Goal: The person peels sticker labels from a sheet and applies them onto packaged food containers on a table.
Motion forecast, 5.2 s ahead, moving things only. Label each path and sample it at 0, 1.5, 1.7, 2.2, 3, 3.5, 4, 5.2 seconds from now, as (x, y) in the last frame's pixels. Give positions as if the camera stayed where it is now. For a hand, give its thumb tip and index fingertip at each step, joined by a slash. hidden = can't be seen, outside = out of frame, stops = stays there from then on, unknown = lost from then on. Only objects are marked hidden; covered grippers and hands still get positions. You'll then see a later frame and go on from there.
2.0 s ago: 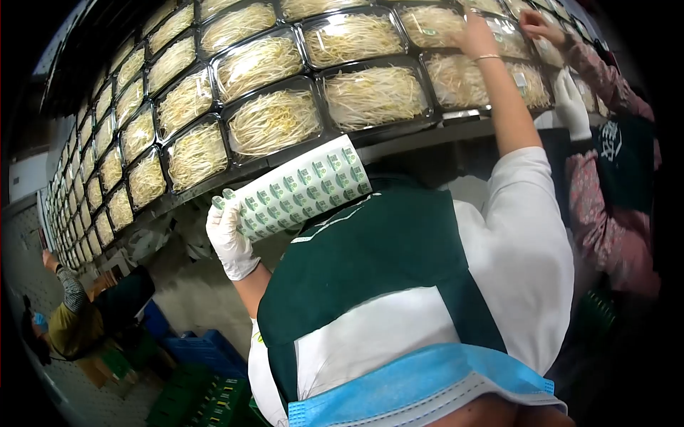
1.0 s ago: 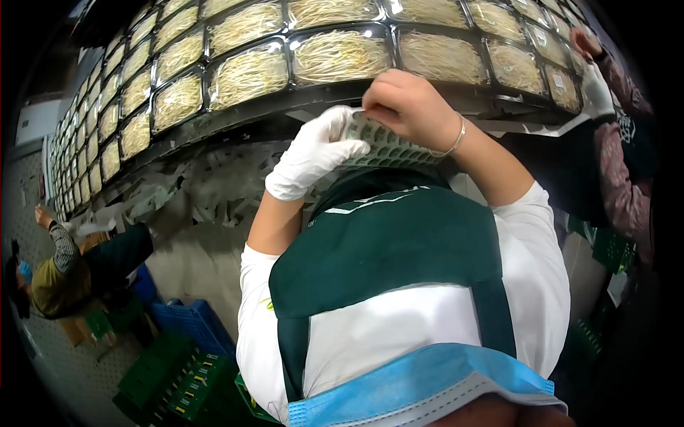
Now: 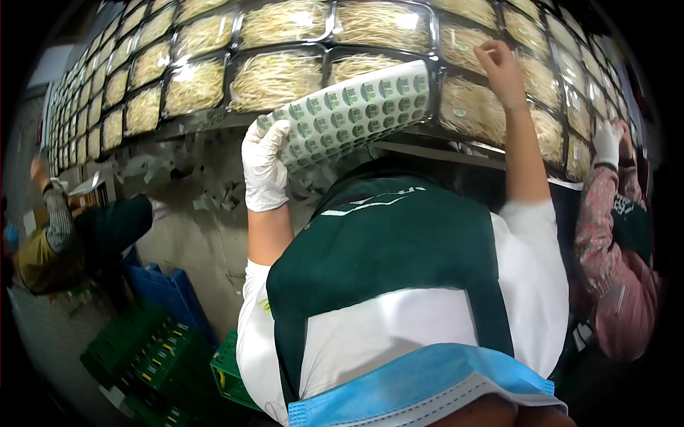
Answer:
white sheet of green stickers: (347, 115) (287, 219) (295, 214) (302, 218) (299, 224) (297, 225) (311, 213) (331, 160)
left hand: (285, 126)/(285, 114) (235, 212)/(235, 195) (245, 204)/(245, 190) (256, 209)/(252, 204) (260, 229)/(253, 216) (258, 228)/(251, 210) (242, 207)/(244, 200) (265, 136)/(262, 129)
right hand: (472, 53)/(479, 51) (330, 162)/(327, 161) (335, 162)/(328, 153) (349, 169)/(347, 162) (349, 175)/(349, 170) (348, 187)/(351, 179) (385, 169)/(391, 164) (364, 115)/(360, 106)

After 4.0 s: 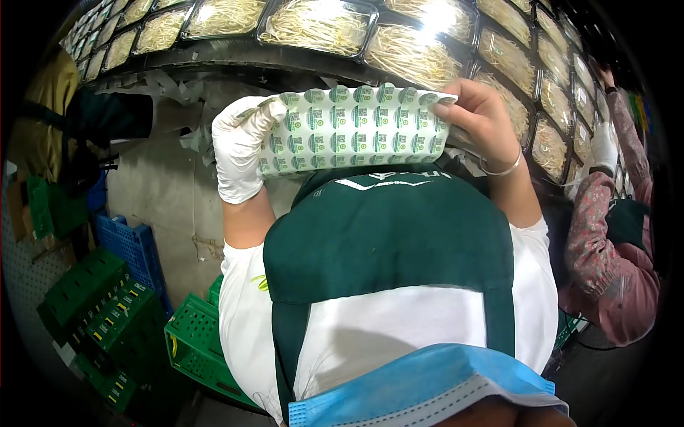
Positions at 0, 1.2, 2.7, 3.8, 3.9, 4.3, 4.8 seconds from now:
white sheet of green stickers: (353, 130) (381, 89) (307, 64) (215, 52) (209, 57) (251, 44) (243, 49)
left hand: (275, 105)/(276, 101) (316, 50)/(312, 46) (240, 60)/(247, 61) (193, 38)/(198, 30) (189, 41)/(195, 32) (206, 31)/(215, 23) (194, 43)/(196, 40)
right hand: (437, 106)/(440, 106) (423, 58)/(422, 49) outside (208, 22)/(202, 10) (203, 22)/(202, 13) outside outside

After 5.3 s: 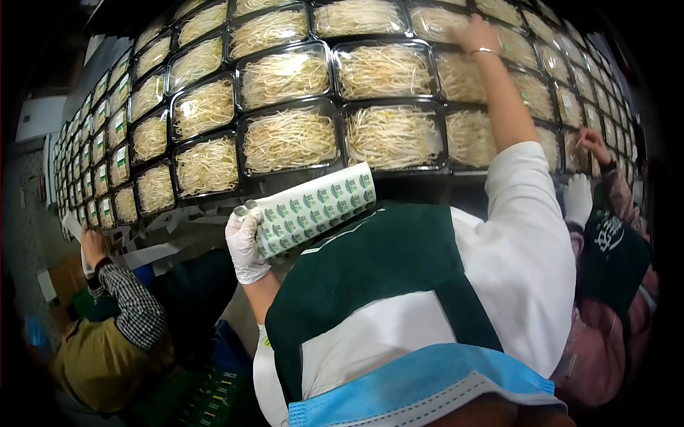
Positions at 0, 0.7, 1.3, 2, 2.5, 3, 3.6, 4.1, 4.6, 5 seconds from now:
white sheet of green stickers: (310, 209) (311, 237) (323, 268) (313, 287) (278, 231) (259, 260) (262, 268) (265, 229) (263, 203) (256, 199)
left hand: (254, 210)/(255, 205) (258, 235)/(258, 229) (305, 252)/(306, 240) (293, 291)/(286, 264) (241, 242)/(236, 239) (226, 273)/(215, 258) (219, 262)/(215, 256) (223, 217)/(220, 215) (218, 212)/(217, 210) (214, 214)/(216, 210)
right hand: (454, 30)/(470, 18) (485, 121)/(498, 92) (332, 254)/(323, 232) (379, 146)/(389, 121) (377, 80)/(399, 64) (295, 228)/(289, 200) (276, 227)/(267, 205) (281, 176)/(269, 175) (361, 11)/(375, 5) outside

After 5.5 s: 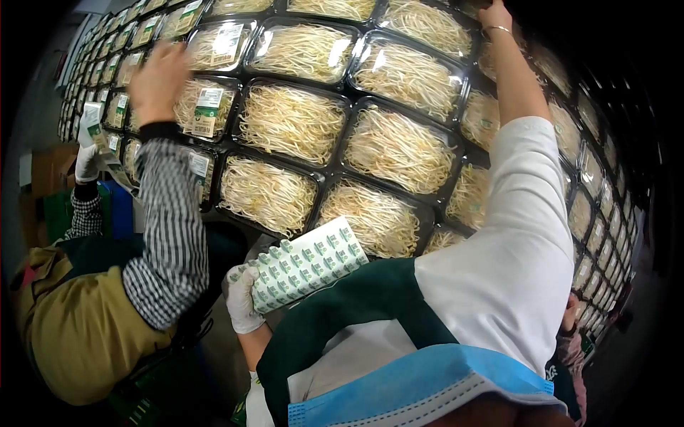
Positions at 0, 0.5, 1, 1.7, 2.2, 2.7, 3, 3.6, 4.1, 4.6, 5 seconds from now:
white sheet of green stickers: (306, 265) (290, 258) (304, 268) (313, 277) (280, 282) (263, 292) (253, 301) (239, 340) (222, 409) (183, 391) (175, 394)
left hand: (250, 271)/(253, 267) (238, 257)/(241, 258) (257, 242)/(259, 227) (253, 253)/(256, 248) (221, 279)/(226, 278) (216, 290)/(218, 288) (210, 297)/(212, 293) (206, 343)/(207, 338) outside/(211, 425) (176, 389)/(172, 384) (171, 394)/(171, 392)
right hand: (488, 8)/outside outside (290, 221)/(273, 187) (368, 66)/(369, 60) (434, 34)/(445, 35) (412, 77)/(438, 67) (377, 137)/(390, 116) (349, 211)/(352, 189) (337, 209)/(349, 188) (169, 393)/(162, 392) (167, 395)/(165, 394)

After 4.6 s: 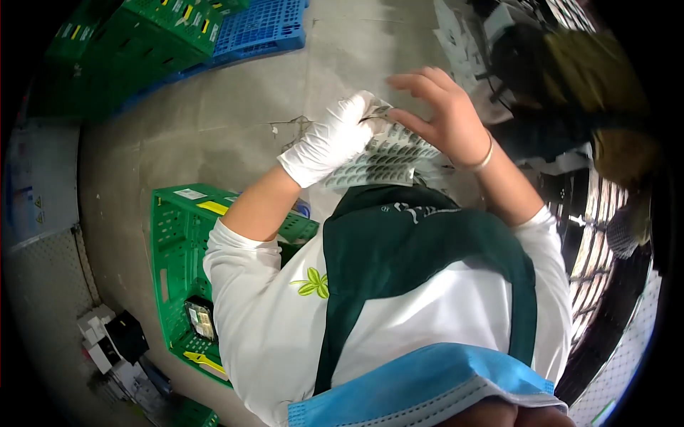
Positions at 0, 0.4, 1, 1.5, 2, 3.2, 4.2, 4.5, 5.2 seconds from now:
white sheet of green stickers: (385, 153) (319, 110) outside (519, 16) (550, 52) (585, 58) (596, 88) (598, 100) (592, 114)
left hand: (392, 132)/(395, 120) (286, 89)/(289, 86) outside (508, 4)/(517, 11) (546, 28)/(546, 26) (584, 46)/(587, 48) (598, 76)/(598, 75) (600, 93)/(600, 94) (601, 98)/(601, 97)
right hand: (419, 128)/(419, 103) (293, 79)/(294, 70) outside (591, 98)/(594, 104) (597, 162)/(601, 172) (597, 83)/(602, 91) (607, 107)/(609, 108) (610, 124)/(612, 123) (586, 258)/(583, 270)

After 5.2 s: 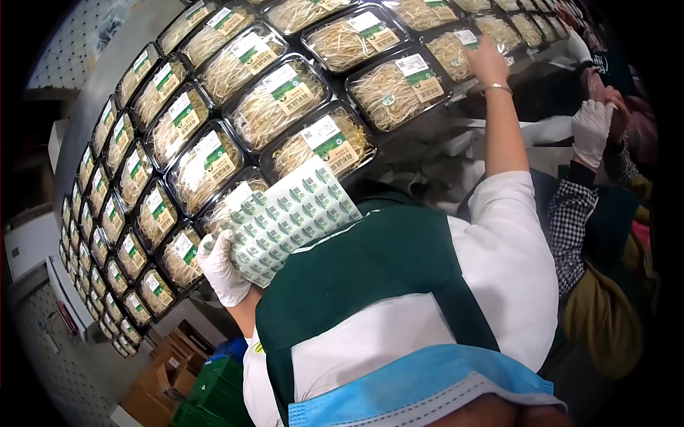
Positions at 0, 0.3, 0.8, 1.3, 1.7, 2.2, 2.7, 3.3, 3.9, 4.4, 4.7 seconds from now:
white sheet of green stickers: (291, 221) (281, 213) (274, 197) (264, 179) (254, 102) (243, 135) (256, 162) (250, 180) (245, 193) (254, 208) (269, 208)
left hand: (226, 231)/(223, 232) (220, 230)/(219, 236) (214, 225)/(213, 229) (200, 210)/(202, 212) (200, 123)/(202, 116) (198, 136)/(196, 128) (190, 192)/(193, 187) (192, 218)/(197, 215) (189, 232)/(189, 226) (197, 239)/(195, 233) (211, 218)/(209, 210)
right hand: (459, 44)/(470, 38) (415, 7)/(417, 1) outside outside outside (216, 107)/(204, 105) outside outside outside (290, 10)/outside (293, 9)/outside

